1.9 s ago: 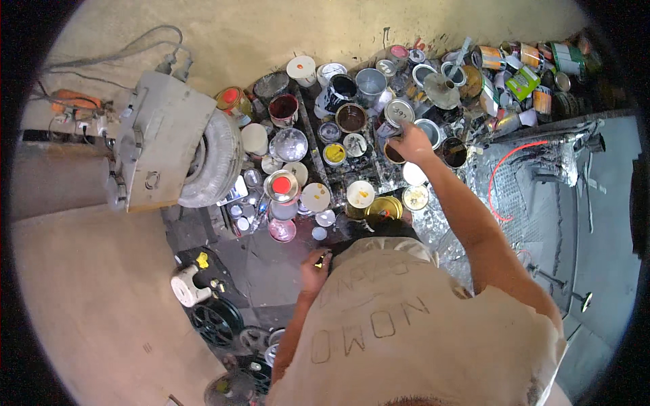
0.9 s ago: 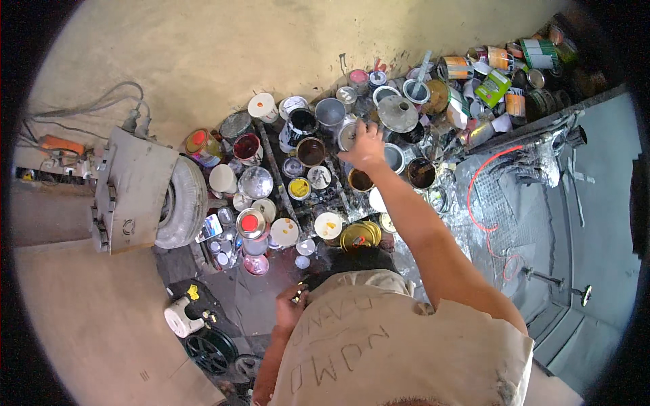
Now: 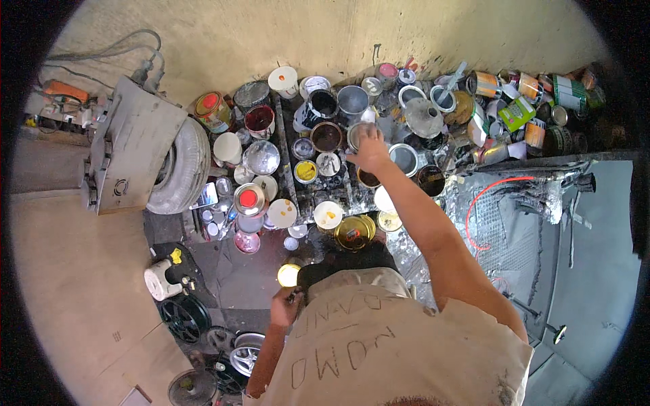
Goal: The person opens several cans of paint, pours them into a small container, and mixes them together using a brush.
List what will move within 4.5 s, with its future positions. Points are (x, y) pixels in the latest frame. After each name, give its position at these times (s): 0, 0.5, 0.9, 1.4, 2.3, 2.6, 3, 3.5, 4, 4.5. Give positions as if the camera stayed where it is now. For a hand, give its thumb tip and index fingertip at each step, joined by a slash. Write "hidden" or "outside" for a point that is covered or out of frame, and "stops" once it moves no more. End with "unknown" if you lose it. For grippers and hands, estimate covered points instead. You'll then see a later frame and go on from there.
open orange-labelled can with pale rim: (411, 97) (411, 97) (405, 85) (467, 91) (464, 196) (458, 194) (455, 192) (455, 185) (457, 197) (479, 105)
left hand: (301, 297)/(298, 288) (337, 342)/(332, 340) (360, 350)/(355, 347) (348, 330)/(343, 324) (363, 324)/(358, 319) (369, 327)/(364, 321) (369, 324)/(365, 320) (368, 321)/(363, 316) (361, 321)/(356, 317) (351, 325)/(347, 320)
right hand: (350, 154)/(363, 124) (425, 98)/(423, 85) (409, 84)/(410, 74) (457, 106)/(472, 66) (457, 201)/(455, 156) (451, 199)/(441, 155) (453, 198)/(430, 159) (459, 195)/(424, 162) (447, 196)/(447, 152) (483, 99)/(507, 79)

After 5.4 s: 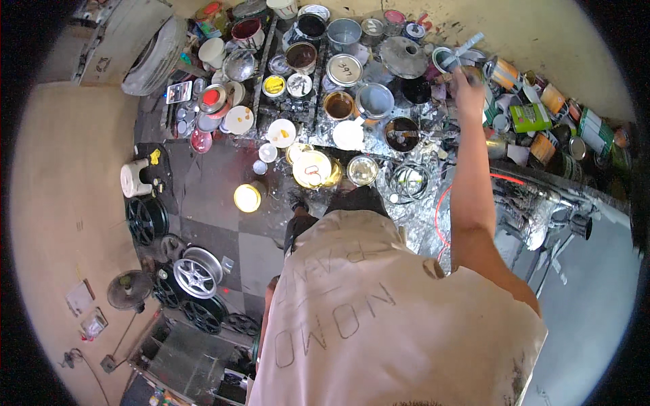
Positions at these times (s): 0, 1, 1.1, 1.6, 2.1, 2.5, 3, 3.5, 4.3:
thin paint-stained mixing brush: (409, 133) (420, 131) (414, 136) (411, 134) (417, 138) (416, 137) (420, 130) (424, 136) (433, 131)
left hand: (286, 284)/(284, 279) (278, 260)/(277, 254) (276, 264)/(274, 260) (280, 247)/(279, 248) (269, 255)/(270, 256) (281, 266)/(281, 265) (280, 267)/(282, 266) (282, 268)/(282, 267) (275, 260)/(275, 260)
right hand: (452, 69)/(449, 76) (419, 137)/(419, 131) (418, 138)/(419, 133) (411, 137)/(413, 134) (416, 139)/(416, 133) (417, 142)/(417, 137) (420, 135)/(420, 128) (423, 139)/(424, 133) (426, 134)/(428, 132)

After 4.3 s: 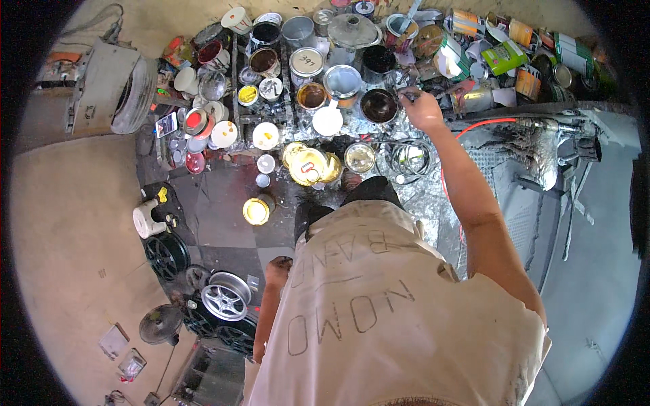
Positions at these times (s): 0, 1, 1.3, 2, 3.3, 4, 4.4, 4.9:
paint can marked 397: (307, 65) (307, 65) (307, 65) (307, 65) (309, 59) (335, 171) (333, 191) (372, 156)
round metal lid marked 397: (307, 62) (307, 62) (307, 62) (307, 62) (310, 55) (328, 170) (325, 192) (307, 156)
left hand: (290, 262)/(290, 262) (288, 261)/(287, 261) (284, 254)/(282, 254) (278, 220)/(275, 218) (311, 81)/(322, 50) (323, 194)/(330, 139) (330, 213)/(321, 160) (299, 159)/(300, 128)
right hand: (401, 99)/(403, 96) (402, 182)/(408, 175) (399, 220)/(401, 217) (401, 209)/(402, 212) (392, 295)/(391, 293) (319, 197)/(341, 144) (328, 210)/(335, 165) (365, 183)/(391, 137)

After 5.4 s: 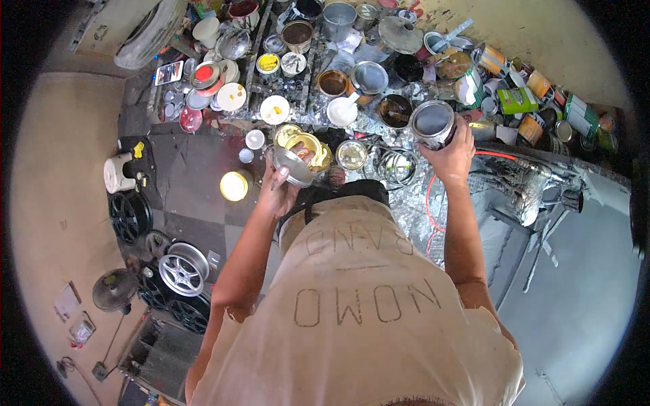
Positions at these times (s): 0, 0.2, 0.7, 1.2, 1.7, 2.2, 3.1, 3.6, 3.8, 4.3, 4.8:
paint can marked 397: (434, 124) (432, 118) (431, 112) (431, 108) (453, 114) (430, 134) (364, 75) (350, 51) (353, 48) stops
round metal lid marked 397: (292, 167) (291, 173) (281, 169) (285, 170) (312, 113) (433, 130) (359, 70) (350, 48) (353, 45) stops
thin paint-stained mixing brush: hidden hidden hidden hidden hidden hidden hidden (415, 123) (413, 108) (421, 111) (430, 124)
left hand: (285, 169)/(286, 141) (284, 174)/(284, 148) (274, 170)/(274, 147) (280, 170)/(278, 146) (328, 130)/(316, 98) (422, 157)/(446, 109) (342, 89)/(375, 51) (340, 56)/(366, 44) (347, 50)/(366, 43) (380, 163)/(376, 128) (402, 134)/(387, 104)
right hand: (423, 145)/(458, 115) (426, 139)/(458, 107) (426, 133)/(454, 99) (428, 131)/(456, 97) (434, 130)/(466, 113) (402, 150)/(442, 121) (396, 150)/(407, 140) (414, 119)/(412, 120) (411, 109)/(412, 107) (417, 112)/(419, 112) (423, 126)/(424, 124)

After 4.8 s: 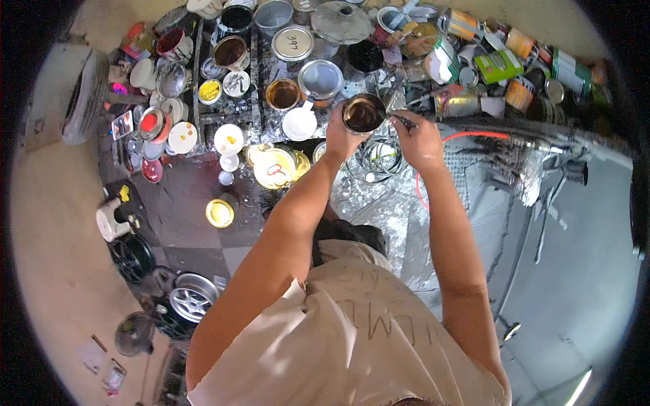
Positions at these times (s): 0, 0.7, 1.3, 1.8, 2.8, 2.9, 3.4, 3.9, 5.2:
small open can of dark brown paint: (363, 114) (369, 209) (328, 304) (363, 342) (375, 368) (374, 367) (356, 348) (322, 316) (356, 115)
thin paint-stained mixing brush: (400, 120) (434, 282) (364, 350) (383, 370) (387, 385) (388, 385) (384, 367) (358, 338) (445, 248)
left hand: (372, 133)/(348, 103) (357, 218)/(362, 173) (316, 299)/(327, 278) (344, 335)/(366, 320) (357, 353)/(381, 350) (356, 351)/(379, 347) (341, 330)/(360, 319) (318, 304)/(327, 276) (360, 128)/(329, 112)
right hand: (392, 124)/(393, 120) (424, 278)/(425, 266) (360, 350)/(362, 341) (385, 371)/(385, 366) (386, 383)/(387, 378) (385, 383)/(385, 379) (382, 365)/(379, 360) (352, 338)/(356, 331) (437, 252)/(442, 244)

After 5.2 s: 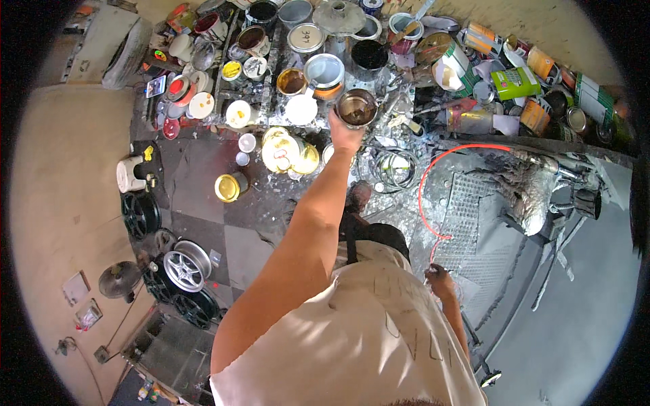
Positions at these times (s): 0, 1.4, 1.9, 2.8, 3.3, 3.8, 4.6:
thin paint-stained mixing brush: (434, 269) hidden hidden (379, 283) (378, 283) (378, 285) (408, 124)
open can of black paint: (261, 13) (267, 13) (214, 0) (329, 97) (342, 92) (345, 89) (273, 101)
left hand: (363, 126)/(336, 106) (278, 26)/outside (231, 14)/outside (327, 122)/(336, 68) (336, 113)/(362, 73) (335, 110)/(369, 75) (287, 127)/(258, 78)
right hand: (424, 271)/(432, 265) (383, 291)/(384, 289) (374, 272)/(374, 270) (374, 276)/(373, 277) (374, 278)/(372, 277) (373, 279)/(372, 278) (391, 122)/(405, 122)

